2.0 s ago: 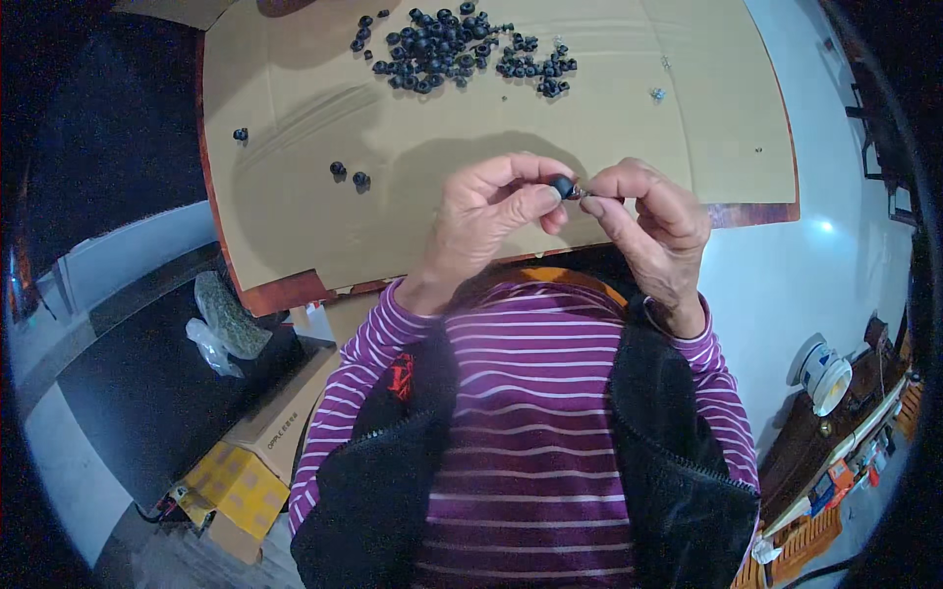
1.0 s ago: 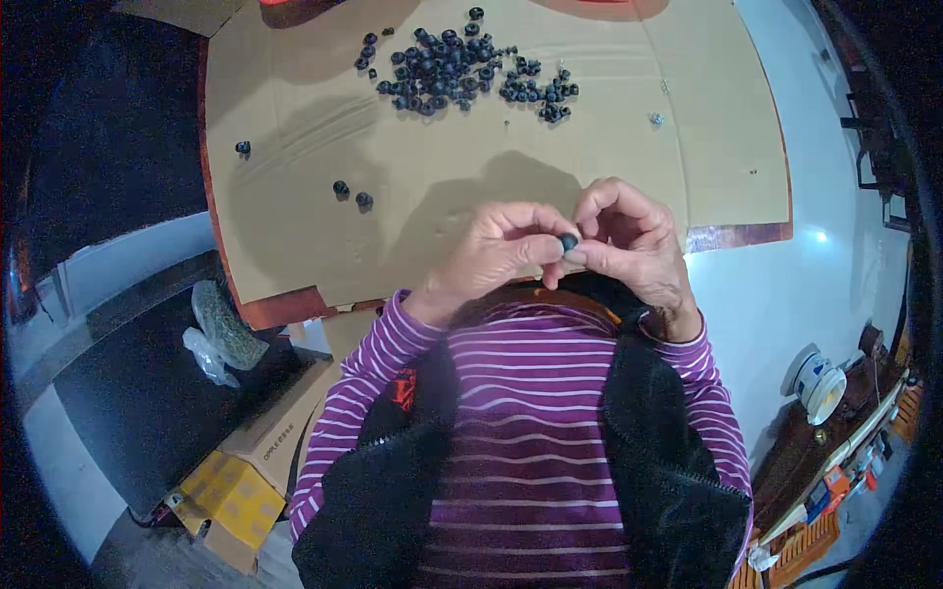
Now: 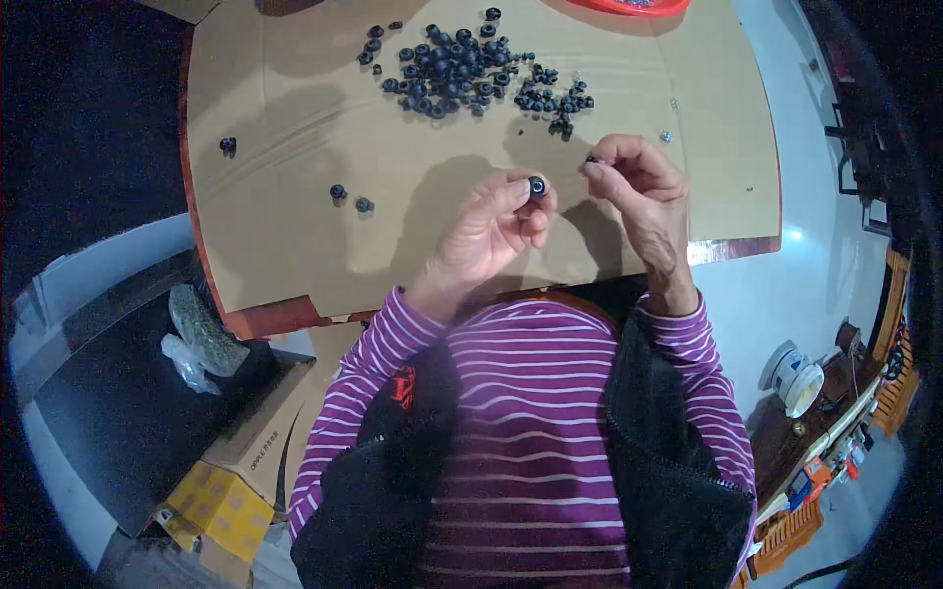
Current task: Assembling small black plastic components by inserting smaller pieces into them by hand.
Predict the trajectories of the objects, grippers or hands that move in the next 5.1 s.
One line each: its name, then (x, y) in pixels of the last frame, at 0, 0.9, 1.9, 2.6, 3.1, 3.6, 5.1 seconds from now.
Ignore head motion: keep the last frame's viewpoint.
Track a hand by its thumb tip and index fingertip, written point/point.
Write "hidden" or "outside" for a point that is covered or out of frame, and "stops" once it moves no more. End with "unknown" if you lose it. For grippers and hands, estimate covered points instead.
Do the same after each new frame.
round black plastic shell: (536, 187) (594, 245) (598, 261) (578, 322) (559, 355) (564, 304) (572, 257)
small metal spring: (538, 187) (596, 245) hidden hidden hidden hidden hidden
small black plastic plunger: (591, 159) (623, 256) (612, 268) hidden hidden hidden (598, 254)
left hand: (512, 184)/(538, 183) (572, 243)/(598, 230) (586, 259)/(598, 254) (568, 322)/(572, 313) (549, 363)/(547, 358) (551, 305)/(562, 303) (552, 251)/(573, 245)
right hand: (596, 169)/(591, 154) (630, 261)/(633, 244) (613, 274)/(629, 264) (585, 344)/(580, 308) (561, 369)/(559, 347) (567, 320)/(568, 298) (610, 261)/(611, 251)

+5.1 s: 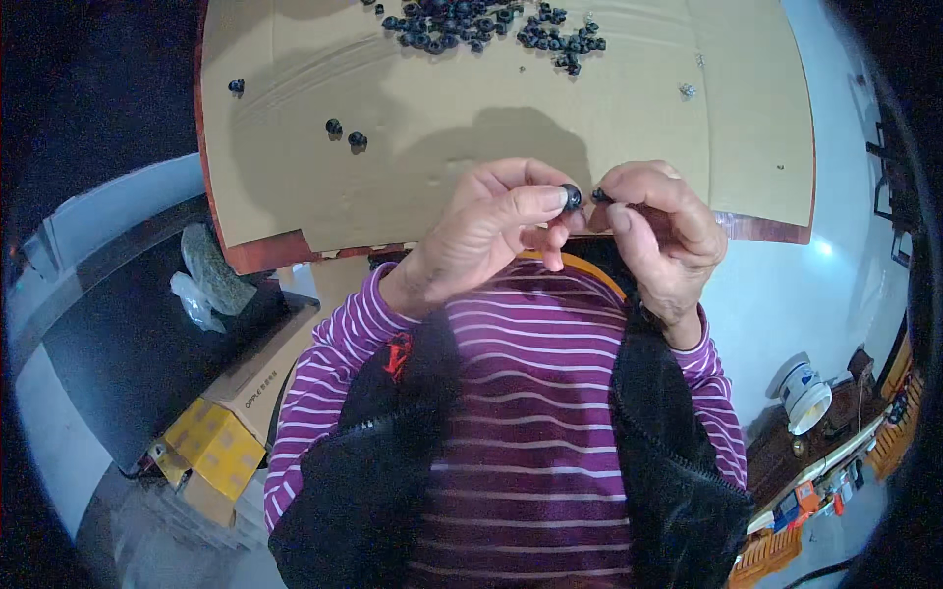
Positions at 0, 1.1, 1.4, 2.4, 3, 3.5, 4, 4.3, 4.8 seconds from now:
round black plastic shell: (570, 197) (566, 222) (568, 218) (558, 221) (543, 245) (528, 356) (531, 235) (526, 194) (539, 164)
small black plastic plunger: (600, 196) (577, 231) (580, 227) (574, 232) (555, 252) (547, 231) (539, 211) (533, 198) (605, 117)
left hand: (546, 187)/(572, 185) (551, 215)/(566, 215) (558, 226)/(566, 213) (542, 217)/(558, 214) (536, 251)/(541, 237) (512, 362)/(510, 338) (516, 235)/(530, 229) (505, 195)/(525, 188) (517, 164)/(542, 156)
right hand: (614, 207)/(615, 193) (592, 235)/(599, 223) (590, 233)/(604, 221) (583, 240)/(599, 222) (563, 269)/(559, 230) (537, 362)/(521, 342) (539, 255)/(534, 226) (553, 212)/(549, 198) (620, 125)/(614, 109)

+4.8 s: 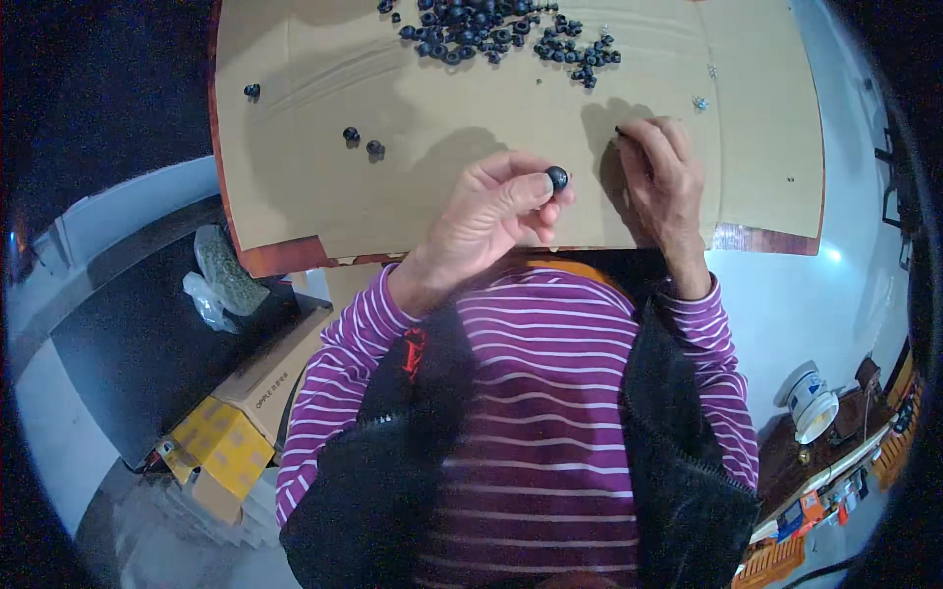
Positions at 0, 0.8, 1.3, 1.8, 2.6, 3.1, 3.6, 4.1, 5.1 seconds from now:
round black plastic shell: (556, 178) (579, 170) (578, 171) (566, 180) (557, 150) (573, 165) (580, 168) (542, 140) (564, 206)
small metal spring: (560, 178) (586, 170) (610, 177) (604, 179) (578, 163) (590, 167) (568, 153) (547, 142) (578, 200)
small black plastic plunger: (619, 131) (613, 86) (613, 86) (613, 86) (613, 86) (613, 86) (613, 86) (613, 86) (599, 197)
left hand: (534, 178)/(558, 170) (553, 185)/(562, 160) (551, 179)/(561, 161) (547, 181)/(560, 168) (536, 146)/(556, 148) (555, 161)/(568, 155) (563, 158)/(584, 158) (527, 140)/(544, 142) (550, 190)/(584, 189)
right hand: (633, 138)/(628, 122) (604, 175)/(574, 156) (621, 180)/(605, 165) (609, 188)/(603, 180) (582, 172)/(582, 148) (609, 174)/(619, 138) (602, 173)/(598, 154) (624, 140)/(625, 101) (609, 213)/(611, 192)

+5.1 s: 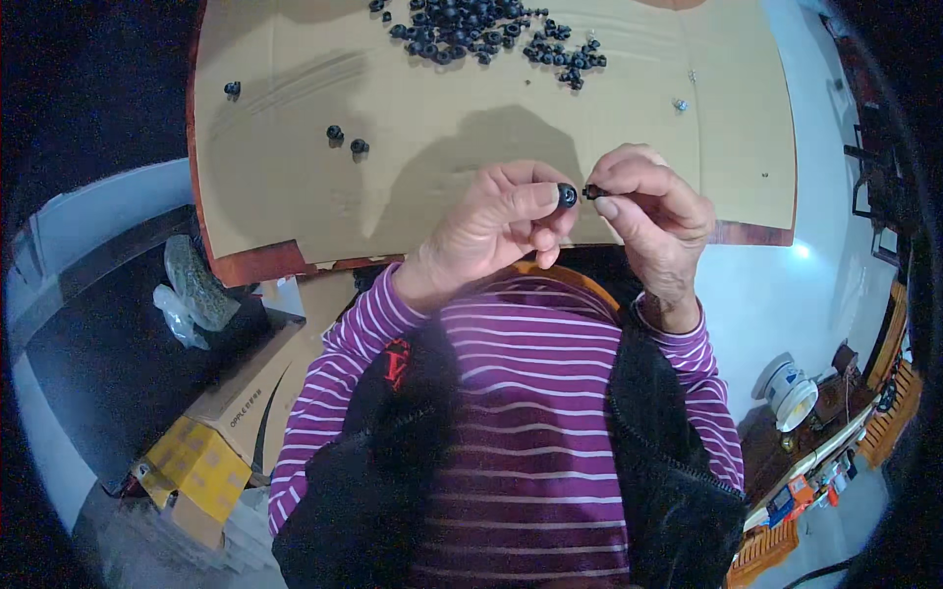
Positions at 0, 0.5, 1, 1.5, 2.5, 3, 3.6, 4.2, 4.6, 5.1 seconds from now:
round black plastic shell: (566, 196) (582, 213) (556, 256) (539, 351) (347, 136) (351, 111) stops
small black plastic plunger: (592, 191) (598, 217) (566, 265) hidden hidden hidden hidden hidden hidden hidden
round black plastic shell: hidden hidden hidden hidden hidden hidden (329, 67) (367, 55) (390, 48) (489, 55)
left hand: (543, 186)/(574, 186) (563, 201)/(579, 208) (551, 253)/(552, 251) (531, 359)/(530, 349) (362, 149)/(338, 137) (383, 137)/(354, 110) (475, 159)/(459, 127) (332, 60)/(328, 55) (395, 55)/(394, 42) (477, 69)/(476, 53)
right hand: (599, 208)/(602, 187) (603, 227)/(609, 206) (575, 269)/(569, 242) (551, 360)/(572, 340) (548, 172)/(542, 165) (457, 73)/(460, 64) (484, 156)/(477, 131) (582, 156)/(580, 141) (691, 128)/(697, 109) (673, 106)/(678, 96)

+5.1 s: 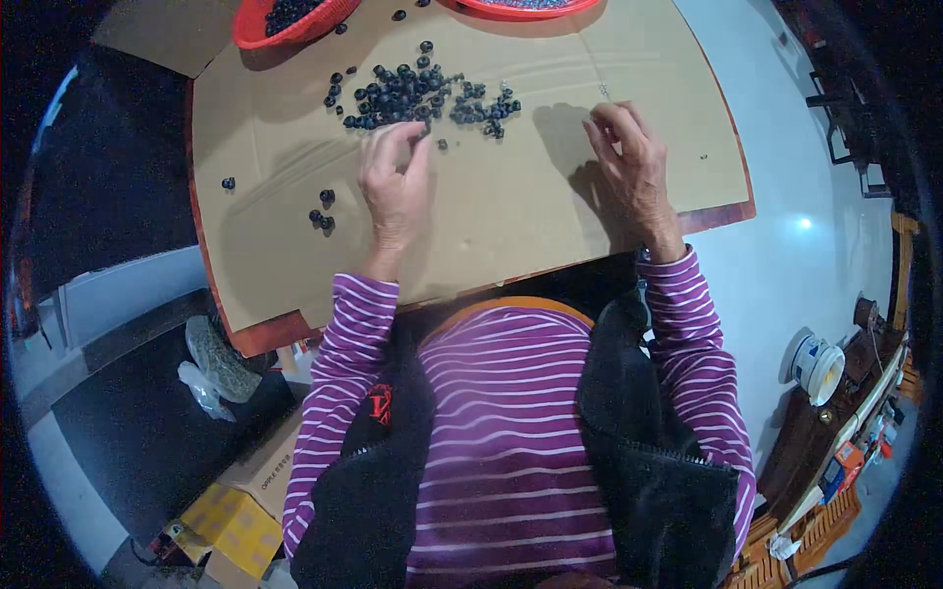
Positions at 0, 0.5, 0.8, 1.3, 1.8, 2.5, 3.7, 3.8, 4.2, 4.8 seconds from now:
round black plastic shell: (423, 130) (485, 157) (490, 159) (491, 159) (487, 158) (465, 146) (469, 150) (467, 150) (468, 153) (494, 188)
small metal spring: (570, 125) (570, 125) (570, 125) (570, 125) (570, 125) (570, 125) (570, 125) (570, 125) (552, 150) (522, 191)
left hand: (421, 142)/(416, 129) (495, 167)/(487, 151) (497, 171)/(491, 154) (499, 175)/(494, 158) (500, 174)/(495, 159) (474, 158)/(474, 137) (469, 163)/(465, 144) (467, 163)/(463, 144) (464, 167)/(465, 146) (484, 198)/(494, 173)
right hand: (594, 126)/(595, 115) (599, 144)/(601, 122) (590, 130)/(584, 115) (596, 147)/(598, 125) (541, 97)/(539, 79) (532, 90)/(531, 84) (596, 136)/(596, 118) (589, 137)/(588, 116) (575, 137)/(576, 126) (535, 203)/(532, 182)

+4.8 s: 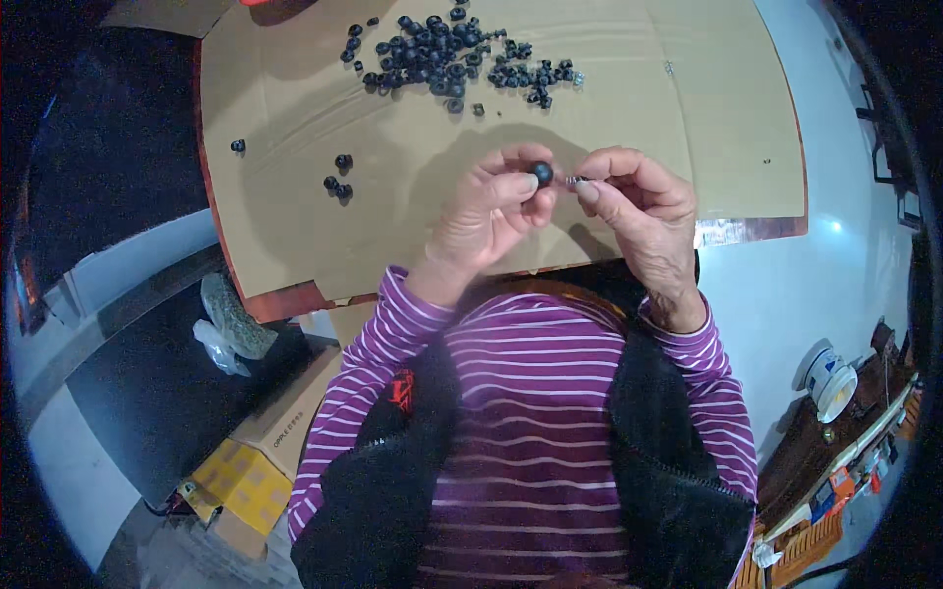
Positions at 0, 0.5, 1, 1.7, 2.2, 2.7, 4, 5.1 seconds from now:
round black plastic shell: (541, 174) (548, 183) (557, 189) (558, 235) (463, 184) (478, 187) (579, 201) (575, 204)
small metal spring: (575, 183) (584, 192) (574, 195) (509, 187) (466, 184) (482, 186) hidden hidden
small black plastic plunger: (479, 109) (479, 109) (479, 109) (479, 109) (479, 109) (523, 155) (606, 212) (591, 208)
left hand: (525, 178)/(539, 150) (532, 184)/(545, 163) (534, 186)/(550, 165) (543, 233)/(554, 221) (445, 189)/(456, 167) (460, 197)/(470, 169) (556, 198)/(568, 176) (549, 204)/(559, 178)
right hand: (586, 193)/(584, 168) (596, 201)/(593, 183) (586, 209)/(587, 194) (560, 242)/(577, 226) (498, 121)/(490, 103) (538, 159)/(532, 143) (605, 227)/(618, 209) (599, 223)/(606, 207)

